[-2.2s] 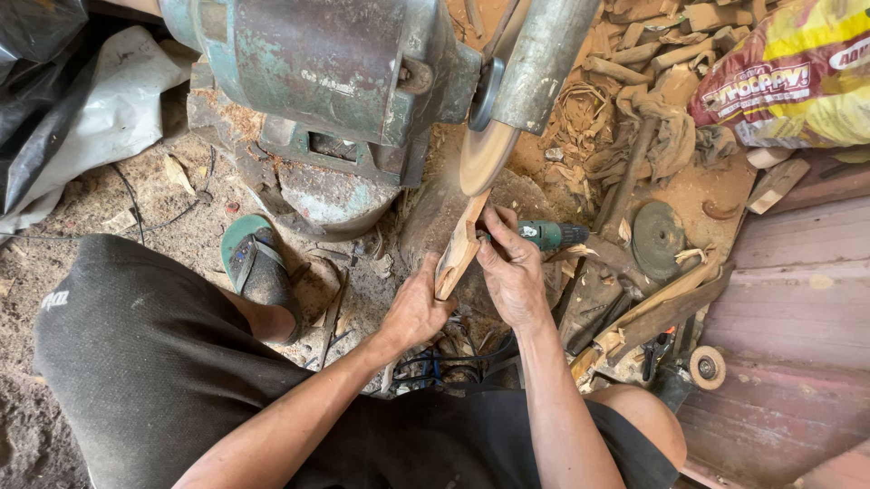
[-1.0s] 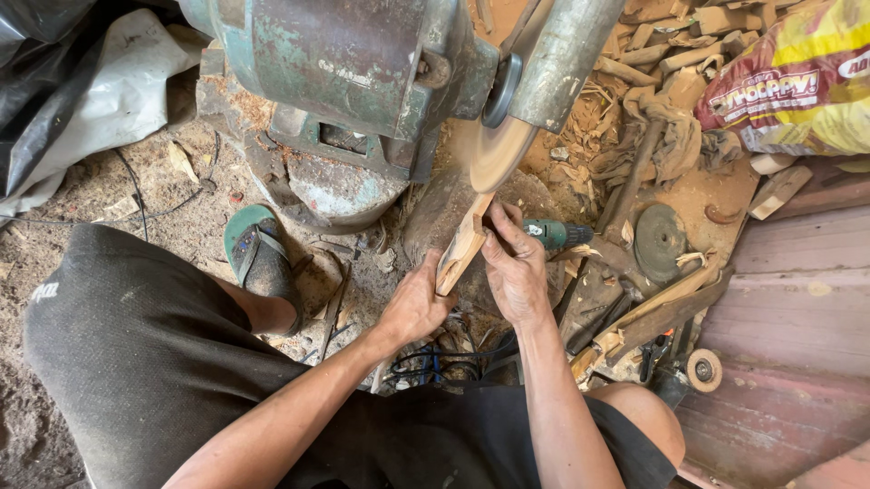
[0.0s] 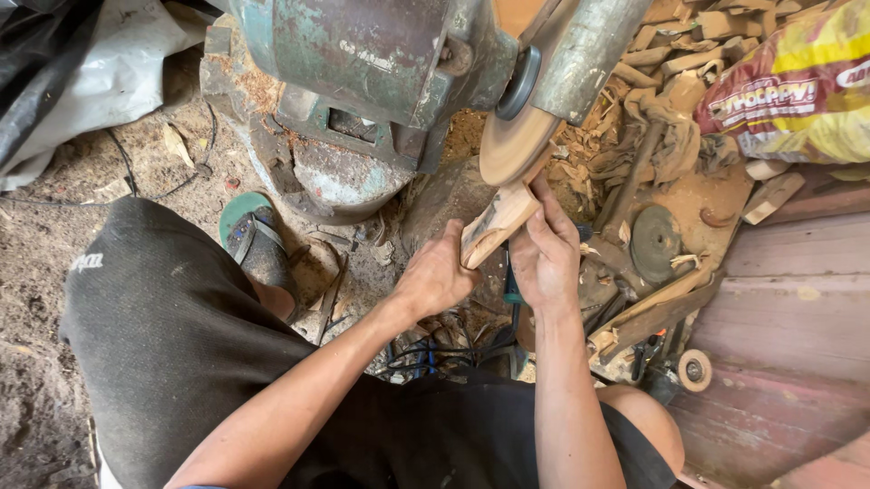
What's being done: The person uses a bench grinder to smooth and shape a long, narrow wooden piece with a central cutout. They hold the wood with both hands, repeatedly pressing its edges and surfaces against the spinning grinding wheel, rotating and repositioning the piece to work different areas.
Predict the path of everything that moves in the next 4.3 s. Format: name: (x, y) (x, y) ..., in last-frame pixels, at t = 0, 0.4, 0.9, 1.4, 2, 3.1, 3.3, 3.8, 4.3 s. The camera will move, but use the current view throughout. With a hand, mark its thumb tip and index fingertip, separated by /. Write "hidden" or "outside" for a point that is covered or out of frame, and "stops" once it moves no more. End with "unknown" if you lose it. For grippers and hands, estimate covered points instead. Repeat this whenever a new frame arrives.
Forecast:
long carved wooden piece with cutout: (470, 255) (473, 231) (486, 219) (486, 218) (478, 228) (463, 241) (468, 243) (473, 231) (469, 238)
left hand: (461, 278)/(454, 230) (478, 256)/(468, 208) (493, 244)/(479, 208) (497, 238)/(470, 194) (490, 248)/(466, 207) (470, 265)/(471, 225) (473, 270)/(472, 225) (480, 253)/(471, 209) (472, 263)/(460, 213)
right hand: (533, 211)/(531, 169) (525, 177)/(527, 139) (538, 161)/(538, 128) (537, 156)/(535, 128) (524, 167)/(527, 135) (509, 184)/(522, 151) (518, 193)/(532, 155) (527, 177)/(534, 141) (516, 188)/(521, 150)

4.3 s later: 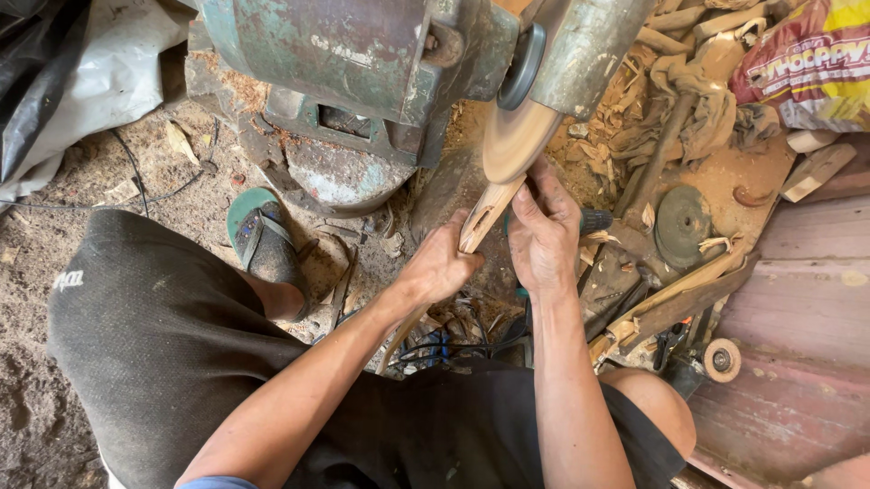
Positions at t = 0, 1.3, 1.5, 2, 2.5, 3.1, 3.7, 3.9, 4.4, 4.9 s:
long carved wooden piece with cutout: (469, 243) (463, 248) (465, 258) (466, 268) (464, 277) (466, 283) (469, 268) (472, 265) (460, 270) (456, 285)
left hand: (473, 268)/(463, 212) (475, 269)/(456, 215) (473, 277)/(456, 228) (470, 288)/(447, 235) (474, 292)/(456, 248) (475, 299)/(458, 253) (478, 284)/(458, 242) (480, 280)/(462, 241) (469, 286)/(450, 240) (462, 304)/(443, 249)
right hand: (517, 190)/(523, 147) (513, 187)/(507, 151) (512, 201)/(504, 166) (508, 216)/(508, 182) (503, 225)/(500, 188) (503, 232)/(500, 194) (510, 214)/(508, 176) (512, 208)/(506, 170) (502, 218)/(500, 184) (497, 235)/(494, 200)

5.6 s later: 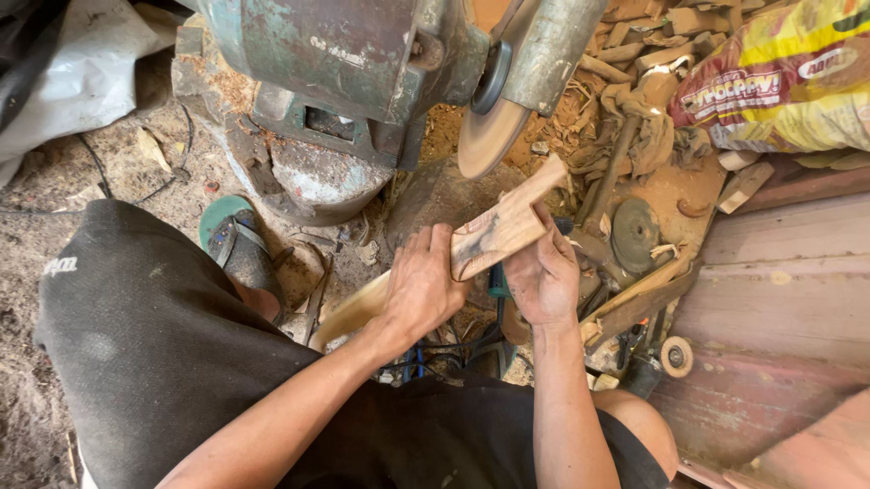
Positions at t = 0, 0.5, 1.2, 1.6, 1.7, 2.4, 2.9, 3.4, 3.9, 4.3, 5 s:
long carved wooden piece with cutout: (458, 258) (462, 232) (459, 234) (455, 243) (453, 244) (455, 255) (504, 308) (571, 179) (518, 147) (488, 195) (479, 193)
left hand: (457, 276)/(447, 239) (469, 250)/(441, 199) (462, 254)/(440, 207) (461, 262)/(440, 216) (456, 265)/(439, 221) (456, 277)/(447, 235) (483, 315)/(541, 308) (497, 290)/(509, 283) (481, 221)/(493, 217) (470, 195)/(477, 189) (465, 186)/(466, 182)
right hand: (545, 233)/(529, 196) (515, 188)/(503, 161) (506, 190)/(497, 163) (502, 198)/(493, 176) (501, 202)/(492, 177) (538, 237)/(520, 207) (517, 252)/(483, 262) (602, 147)/(582, 131) (542, 104)/(519, 108) (525, 97)/(514, 88) (515, 106)/(497, 99)

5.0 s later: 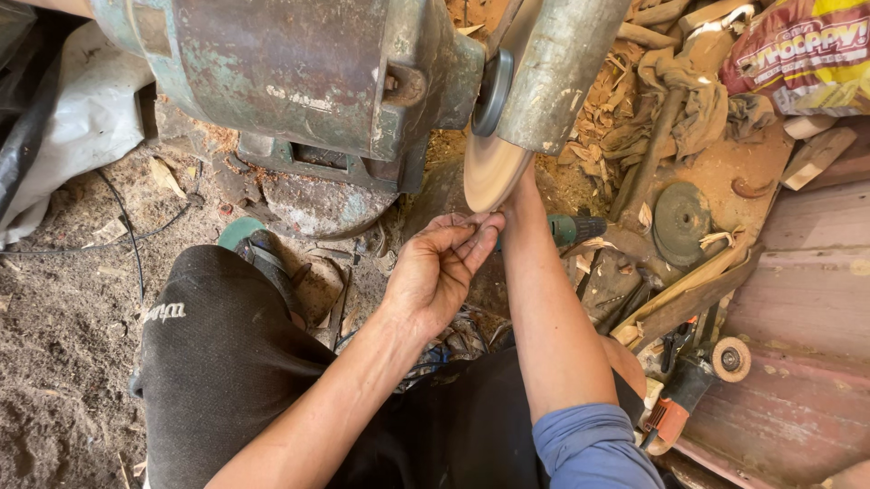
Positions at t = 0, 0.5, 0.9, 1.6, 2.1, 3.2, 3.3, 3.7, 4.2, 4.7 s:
left hand: (464, 225)/(465, 222) (468, 229)/(468, 222) (463, 230)/(462, 224) (457, 246)/(452, 239) (462, 245)/(455, 239) (462, 227)/(470, 220) (461, 226)/(475, 219) (457, 233)/(457, 228) (451, 244)/(451, 237) (450, 255)/(450, 255)
right hand: (518, 111)/(498, 103) (517, 110)/(498, 100) (519, 106)/(499, 97) (523, 106)/(504, 97) (532, 109)/(509, 100) (530, 101)/(508, 95) (528, 102)/(506, 95) (524, 106)/(504, 99) (522, 110)/(504, 104) (505, 123)/(506, 110)

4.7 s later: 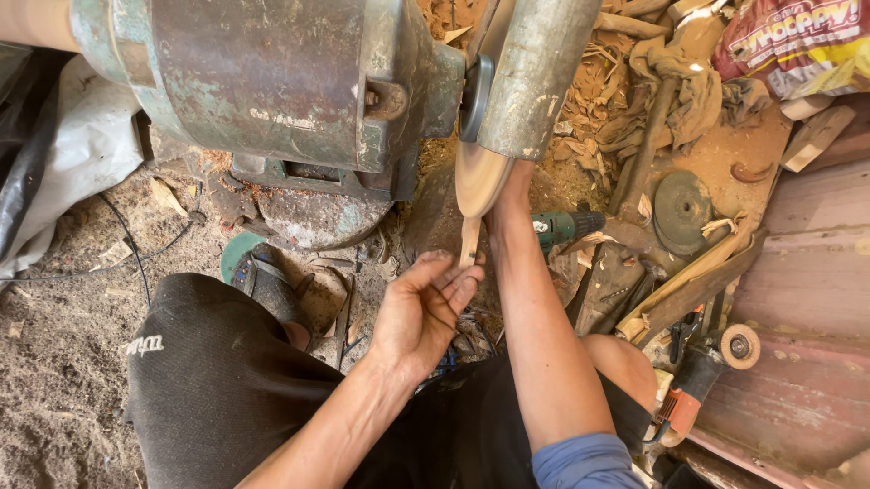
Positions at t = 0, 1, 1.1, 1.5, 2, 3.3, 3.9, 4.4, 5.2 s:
long carved wooden piece with cutout: (470, 234) (532, 168) (528, 169) (506, 216) (527, 301) (466, 282) (463, 292) (460, 301) (461, 306)
left hand: (444, 259)/(444, 259) (479, 282)/(480, 273) (476, 277)/(478, 270) (463, 264)/(462, 252) (525, 357)/(519, 275) (474, 290)/(438, 239) (472, 299)/(448, 268) (466, 307)/(448, 275) (463, 311)/(448, 278)
right hand: (493, 123)/(494, 109) (572, 135)/(543, 113) (564, 129)/(529, 121) (530, 120)/(509, 118) (534, 279)/(509, 266) (513, 209)/(499, 179) (504, 220)/(492, 193) (500, 229)/(487, 205) (511, 243)/(503, 213)

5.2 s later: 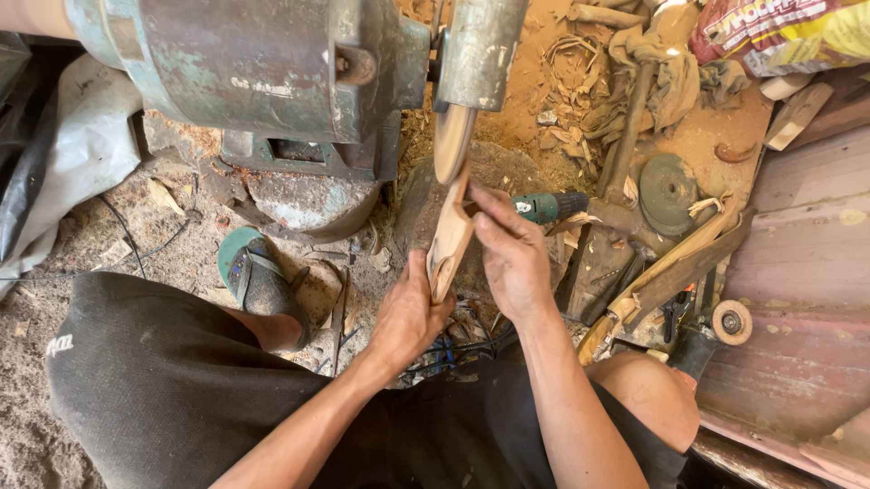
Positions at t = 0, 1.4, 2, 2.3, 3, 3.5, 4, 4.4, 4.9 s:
long carved wooden piece with cutout: (439, 287) (446, 253) (440, 266) (436, 269) (432, 283) (438, 280) (479, 293) (513, 272) (525, 181)
left hand: (444, 294)/(428, 262) (456, 262)/(433, 229) (448, 272)/(431, 241) (446, 278)/(428, 246) (446, 292)/(423, 258) (446, 303)/(425, 263) (436, 303)/(480, 270) (467, 331)/(454, 278) (481, 308)/(488, 283)
right hand: (482, 220)/(474, 192) (477, 177)/(464, 153) (469, 193)/(456, 166) (463, 202)/(452, 176) (459, 223)/(451, 198) (508, 233)/(491, 211) (477, 250)/(455, 256) (524, 237)/(493, 239) (561, 134)/(523, 128)

